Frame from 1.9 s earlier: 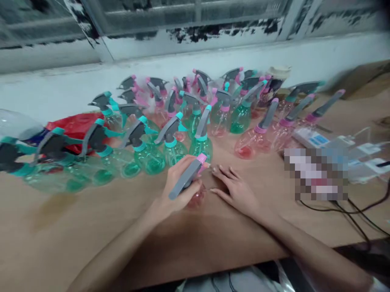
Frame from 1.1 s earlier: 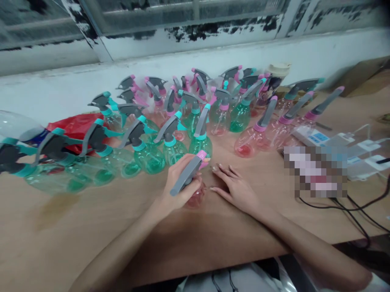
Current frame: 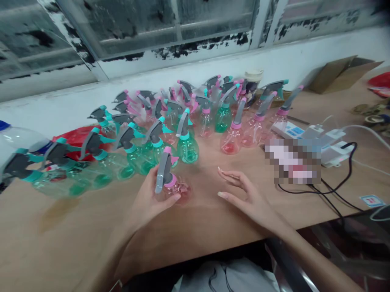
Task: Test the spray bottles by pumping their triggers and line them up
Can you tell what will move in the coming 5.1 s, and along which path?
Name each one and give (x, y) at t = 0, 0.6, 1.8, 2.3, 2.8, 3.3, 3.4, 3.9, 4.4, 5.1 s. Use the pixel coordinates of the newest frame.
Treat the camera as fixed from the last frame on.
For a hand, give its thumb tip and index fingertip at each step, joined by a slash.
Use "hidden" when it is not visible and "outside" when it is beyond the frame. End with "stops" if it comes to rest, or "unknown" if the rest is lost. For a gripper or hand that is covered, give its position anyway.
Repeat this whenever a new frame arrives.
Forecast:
pink spray bottle with grey trigger head: (172, 182) (204, 163) (208, 136) stops
pink spray bottle with grey trigger head: (235, 130) (235, 130) (233, 128) (234, 133) (232, 158) (226, 155) (226, 156) (185, 177) (161, 184) (162, 179)
left hand: (178, 193)/(168, 163) (212, 176)/(205, 161) (214, 146)/(201, 123) (207, 175)/(202, 154) (199, 186)/(200, 175) (180, 201)/(182, 191) (182, 201)/(183, 192) (194, 184)/(186, 152) (169, 177)/(173, 161) (171, 175)/(177, 157)
right hand: (220, 194)/(223, 175) (245, 181)/(247, 176) (231, 140)/(239, 122) (228, 143)/(233, 127) (226, 171)/(233, 155) (219, 166)/(229, 154) (219, 168)/(229, 154) (180, 194)/(191, 178) (178, 189)/(181, 180) (193, 181)/(190, 177)

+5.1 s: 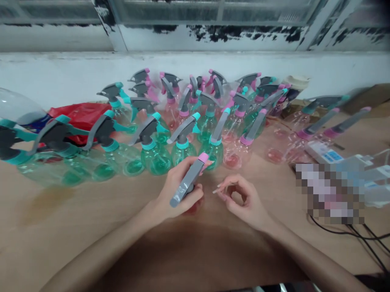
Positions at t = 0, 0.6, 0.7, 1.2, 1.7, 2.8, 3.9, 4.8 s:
left hand: (200, 187)/(212, 165) (201, 186)/(212, 170) (202, 187)/(212, 171) (202, 187)/(212, 169) (202, 187)/(213, 169) (201, 186)/(209, 165) (200, 185)/(206, 179) (203, 185)/(209, 166)
right hand: (222, 196)/(221, 192) (226, 200)/(226, 195) (225, 200)/(226, 194) (225, 197)/(232, 193) (213, 191)/(219, 191) (215, 196)/(210, 191) (221, 190)/(220, 186) (219, 192)/(218, 188)

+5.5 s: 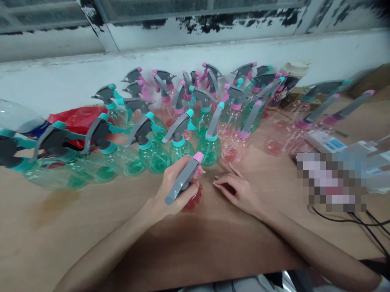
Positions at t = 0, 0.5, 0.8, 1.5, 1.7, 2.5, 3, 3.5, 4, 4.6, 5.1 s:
pink spray bottle with grey trigger head: (188, 188) (188, 187) (188, 186) (188, 186) (188, 186) (188, 185) (188, 185) (188, 186) (187, 185) (241, 193) (280, 166)
left hand: (196, 184)/(201, 177) (201, 180)/(203, 163) (201, 180)/(203, 163) (198, 181)/(205, 166) (197, 180)/(201, 172) (198, 180)/(202, 159) (199, 179)/(205, 155) (197, 179)/(203, 170) (196, 180)/(206, 159) (262, 183)/(258, 164) (262, 195)/(257, 165)
right hand: (220, 187)/(216, 186) (217, 190)/(212, 183) (214, 193)/(210, 187) (213, 194)/(209, 187) (214, 193)/(209, 187) (214, 193)/(209, 187) (214, 193)/(209, 187) (214, 193)/(210, 187) (210, 203)/(208, 183) (223, 215)/(233, 183) (268, 182)/(283, 159)

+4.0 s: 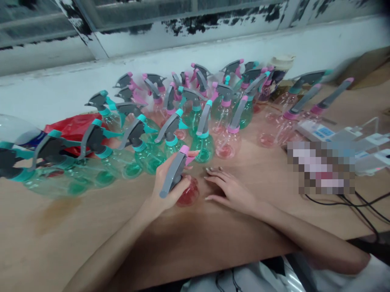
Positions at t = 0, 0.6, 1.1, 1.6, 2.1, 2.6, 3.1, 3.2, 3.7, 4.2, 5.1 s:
pink spray bottle with grey trigger head: (182, 182) (234, 186) (271, 158) (260, 131) stops
pink spray bottle with grey trigger head: (286, 120) (286, 120) (286, 120) (286, 120) (286, 120) (281, 116) (305, 144) (293, 162) (221, 192) (186, 199) (188, 189)
left hand: (190, 177)/(198, 156) (251, 175)/(247, 157) (256, 187)/(248, 158) (226, 179)/(230, 172) (226, 176)/(230, 174) (226, 176)/(228, 173) (227, 176)/(228, 172) (229, 178)/(231, 172) (232, 187)/(228, 160) (190, 194)/(200, 178) (192, 184)/(203, 172)
right hand: (208, 199)/(204, 180) (219, 209)/(227, 178) (260, 174)/(273, 152) (251, 144)/(264, 128) (254, 142)/(268, 124) (279, 114)/(281, 110) (306, 144)/(309, 142) (296, 163)/(296, 159) (216, 197)/(225, 199) (215, 194)/(210, 183) (212, 211)/(207, 180)

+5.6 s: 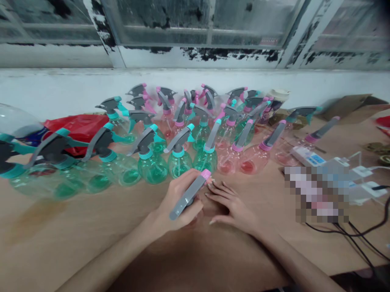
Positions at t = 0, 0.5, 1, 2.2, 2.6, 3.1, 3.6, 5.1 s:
left hand: (198, 197)/(208, 193) (198, 199)/(208, 193) (199, 196)/(211, 189) (202, 194)/(211, 182) (199, 198)/(212, 187) (199, 200)/(208, 200) (201, 192)/(210, 176) (203, 197)/(212, 192)
right hand: (210, 223)/(205, 195) (214, 208)/(206, 196) stops

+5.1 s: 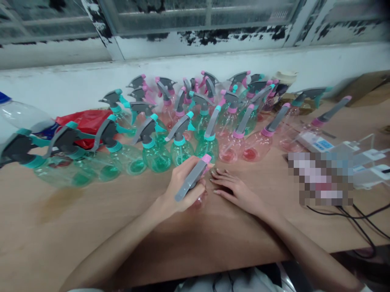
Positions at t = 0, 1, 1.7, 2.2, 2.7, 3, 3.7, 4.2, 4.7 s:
pink spray bottle with grey trigger head: (194, 187) (196, 186) (196, 187) (209, 191) (265, 183) (294, 161) (284, 130) stops
left hand: (202, 180)/(211, 176) (201, 181)/(213, 171) (207, 180)/(213, 176) (222, 183)/(221, 168) unknown

